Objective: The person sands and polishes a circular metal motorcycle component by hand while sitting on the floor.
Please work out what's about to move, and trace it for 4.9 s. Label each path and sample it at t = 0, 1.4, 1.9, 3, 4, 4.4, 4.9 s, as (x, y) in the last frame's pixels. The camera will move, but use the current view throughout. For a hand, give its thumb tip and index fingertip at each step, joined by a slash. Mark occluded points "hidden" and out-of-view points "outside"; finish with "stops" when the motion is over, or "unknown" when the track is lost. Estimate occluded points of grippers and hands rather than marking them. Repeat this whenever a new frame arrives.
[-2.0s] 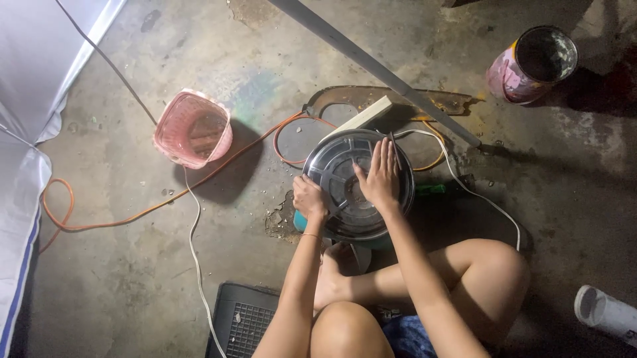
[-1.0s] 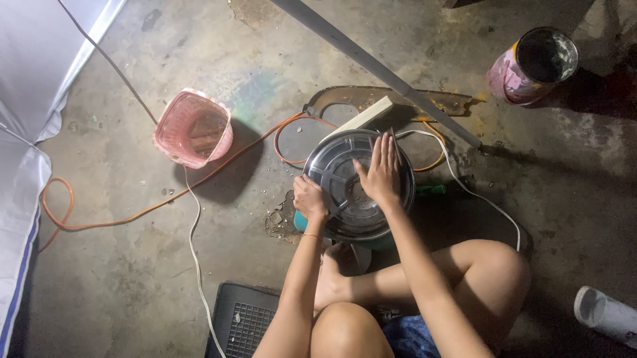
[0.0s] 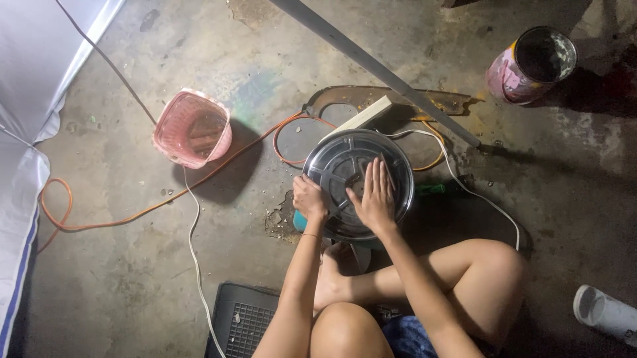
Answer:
small piece of sandpaper: (384, 180) (385, 163) (388, 164) (389, 150) (389, 155) (386, 177) (386, 157)
right hand: (346, 190)/(370, 164) (348, 170)/(373, 145) (351, 173)/(375, 148) (353, 158)/(378, 134) (353, 162)/(379, 138) (349, 185)/(373, 161) (351, 165)/(376, 141)

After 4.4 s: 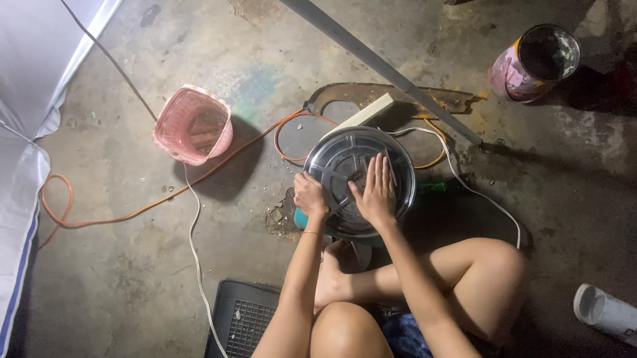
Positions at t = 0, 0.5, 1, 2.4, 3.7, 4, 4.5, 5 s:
small piece of sandpaper: (385, 175) (386, 155) (385, 159) (384, 164) (388, 175) (396, 150) (390, 185) (402, 151)
right hand: (349, 183)/(373, 158) (351, 162)/(376, 138) (349, 167)/(374, 143) (348, 171)/(373, 147) (352, 182)/(375, 158) (364, 157)/(389, 135) (353, 192)/(378, 169) (370, 159)/(396, 136)

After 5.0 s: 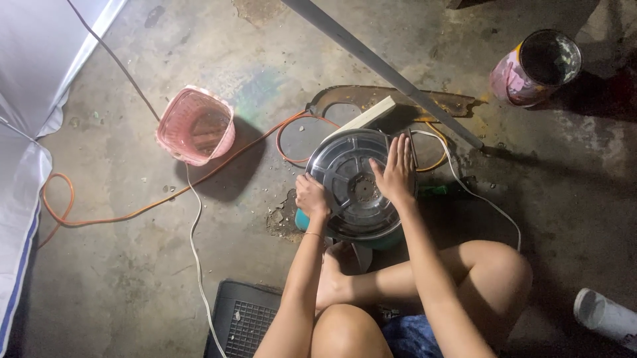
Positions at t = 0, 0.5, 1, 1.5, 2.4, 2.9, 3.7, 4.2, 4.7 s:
small piece of sandpaper: (402, 152) (395, 188) (400, 153) (397, 190) (401, 180) (400, 159) (400, 181) (396, 148) (395, 185)
right hand: (370, 160)/(396, 137) (361, 195)/(390, 175) (368, 160)/(394, 139) (362, 196)/(391, 176) (366, 186)/(394, 165) (366, 166)/(394, 144) (367, 186)/(397, 166) (365, 161)/(388, 135) (358, 196)/(385, 171)

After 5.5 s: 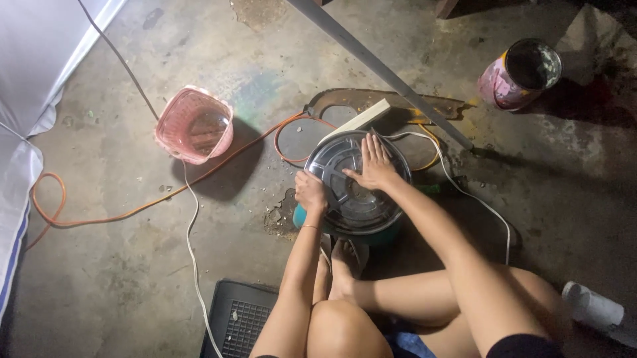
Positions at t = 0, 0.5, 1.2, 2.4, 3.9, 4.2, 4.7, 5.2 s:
small piece of sandpaper: (378, 149) (374, 146) (377, 158) (382, 169) (377, 184) (391, 154) (377, 188) (397, 152)
left hand: (307, 170)/(306, 177) (306, 171)/(306, 177) (312, 173)/(307, 163) (308, 181)/(304, 168) stops
right hand: (344, 170)/(364, 140) (343, 172)/(362, 140) (344, 172)/(361, 143) (349, 183)/(367, 157) (345, 201)/(361, 171) (359, 165)/(379, 141) (346, 208)/(362, 176) (368, 165)/(390, 140)

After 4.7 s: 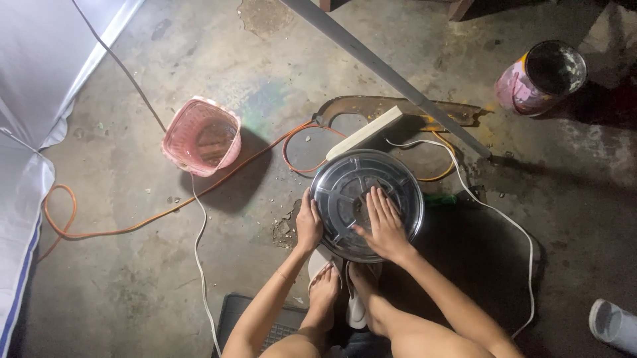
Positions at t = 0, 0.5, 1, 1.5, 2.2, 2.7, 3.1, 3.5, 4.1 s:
small piece of sandpaper: (385, 206) (405, 167) (388, 200) (405, 174) (400, 181) stops
left hand: (313, 201)/(310, 187) (312, 202)/(309, 187) (312, 202)/(308, 187) (312, 202)/(309, 186) (336, 210)/(342, 177) (348, 214)/(351, 183) (355, 214)/(352, 187) (360, 212)/(355, 187) (357, 210)/(348, 189)
right hand: (352, 228)/(368, 194) (375, 181)/(398, 154) (357, 215)/(373, 184) (372, 188)/(394, 161) (365, 192)/(387, 163) (364, 196)/(385, 169) (363, 197)/(383, 169) (363, 196)/(384, 168) (362, 189)/(385, 164)

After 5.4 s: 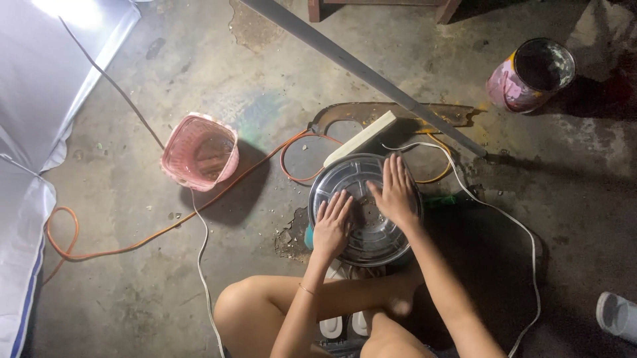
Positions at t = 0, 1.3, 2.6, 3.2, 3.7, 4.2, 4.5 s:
small piece of sandpaper: (398, 174) (394, 189) (384, 201) (396, 183) (392, 186) (392, 171) (390, 184)
right hand: (368, 181)/(387, 158) (363, 198)/(380, 173) (352, 215)/(370, 186) (362, 191)/(385, 167) (358, 197)/(379, 172) (360, 181)/(382, 158) (356, 194)/(378, 170)

